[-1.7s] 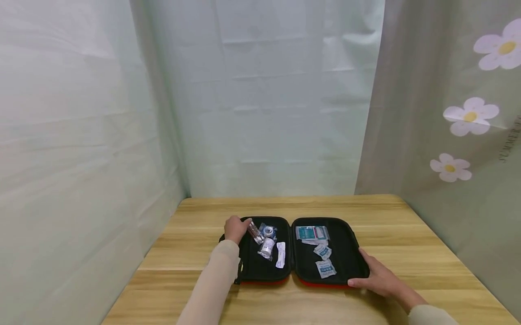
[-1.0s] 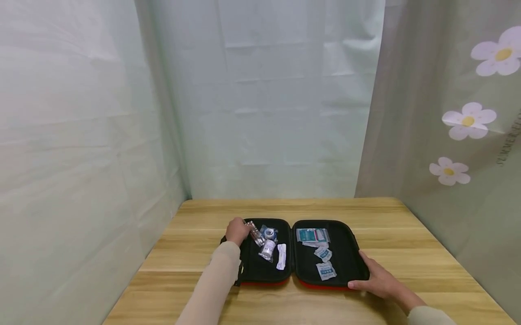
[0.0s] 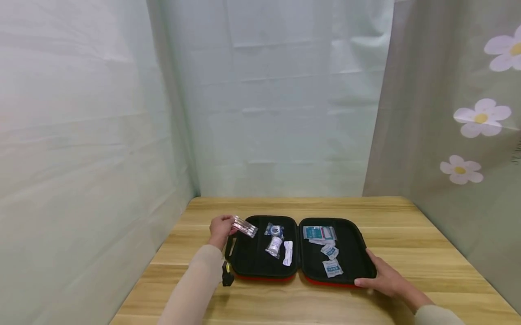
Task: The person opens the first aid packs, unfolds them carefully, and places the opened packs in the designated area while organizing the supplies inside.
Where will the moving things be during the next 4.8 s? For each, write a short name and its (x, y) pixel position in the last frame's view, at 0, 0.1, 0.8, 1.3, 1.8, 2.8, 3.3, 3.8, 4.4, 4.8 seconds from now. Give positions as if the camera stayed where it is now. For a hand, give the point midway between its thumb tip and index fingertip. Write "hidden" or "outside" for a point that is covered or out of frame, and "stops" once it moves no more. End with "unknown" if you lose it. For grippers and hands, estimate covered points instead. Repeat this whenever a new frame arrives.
clear packet of cotton swabs: (244, 227) (244, 224) (246, 224) (249, 226) (252, 229) (261, 230) (266, 228) (273, 229) (277, 231) (277, 230)
left hand: (225, 219) (223, 217) (226, 221) (229, 222) (229, 227) (241, 229) (244, 228) (247, 228) (249, 225) (252, 223)

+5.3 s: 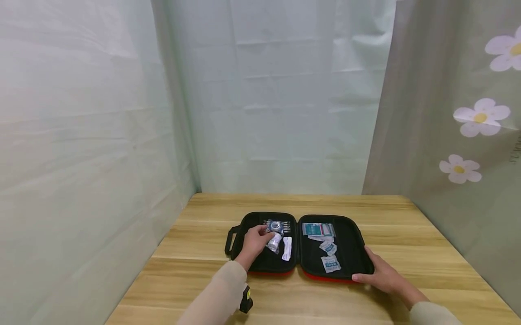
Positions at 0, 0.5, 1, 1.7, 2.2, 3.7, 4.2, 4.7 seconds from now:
wrapped white gauze roll: (274, 241) (275, 240) (275, 238) (255, 220) (249, 222) (249, 233) (254, 238) (259, 237)
left hand: (261, 231) (266, 245) (265, 244) (243, 225) (233, 222) (234, 230) (242, 237) (242, 234)

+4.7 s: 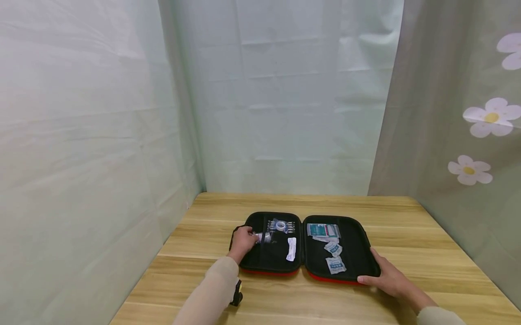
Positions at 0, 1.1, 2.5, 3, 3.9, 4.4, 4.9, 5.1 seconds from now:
wrapped white gauze roll: (263, 237) (271, 236) (279, 235) stops
left hand: (246, 234) (251, 234) (252, 224) (255, 212) (269, 212) (269, 218) stops

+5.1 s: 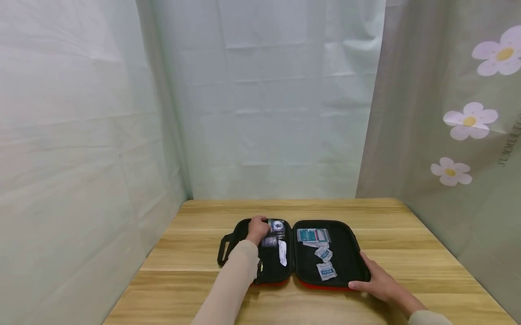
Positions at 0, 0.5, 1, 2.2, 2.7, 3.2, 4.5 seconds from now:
tape roll in bluish wrapper: (277, 225) (273, 223) (263, 222) (241, 235) (239, 245) (241, 248) (252, 255)
left hand: (259, 224) (260, 222) (248, 220) (223, 232) (220, 241) (224, 246) (236, 253)

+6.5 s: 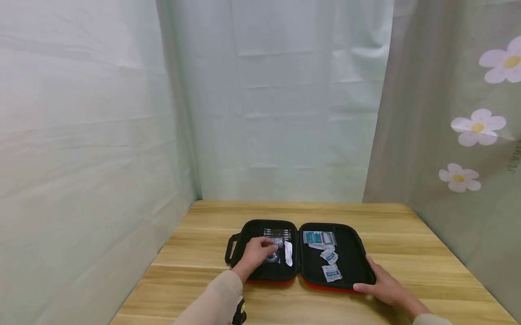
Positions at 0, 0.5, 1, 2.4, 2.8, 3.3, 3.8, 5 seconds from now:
white adhesive bandage strip: (288, 254) (288, 254) (290, 254) (276, 235) (271, 236) (262, 235) (252, 238) (241, 249)
left hand: (267, 247) (278, 260) (281, 269) (257, 240) (251, 237) (243, 238) (233, 240) (219, 252)

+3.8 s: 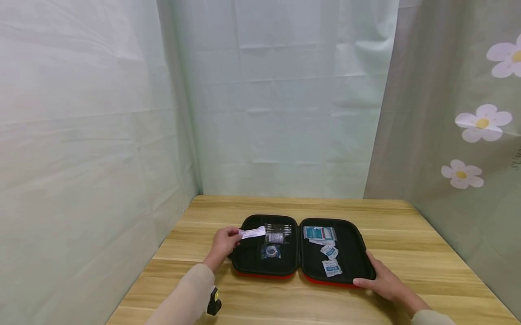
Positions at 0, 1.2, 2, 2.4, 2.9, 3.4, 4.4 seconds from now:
white adhesive bandage strip: (252, 233) (241, 245) (243, 257) (244, 259) (246, 257) (249, 259) (255, 261)
left hand: (233, 235) (220, 247) (221, 258) (224, 258) (225, 255) (228, 255) (234, 260)

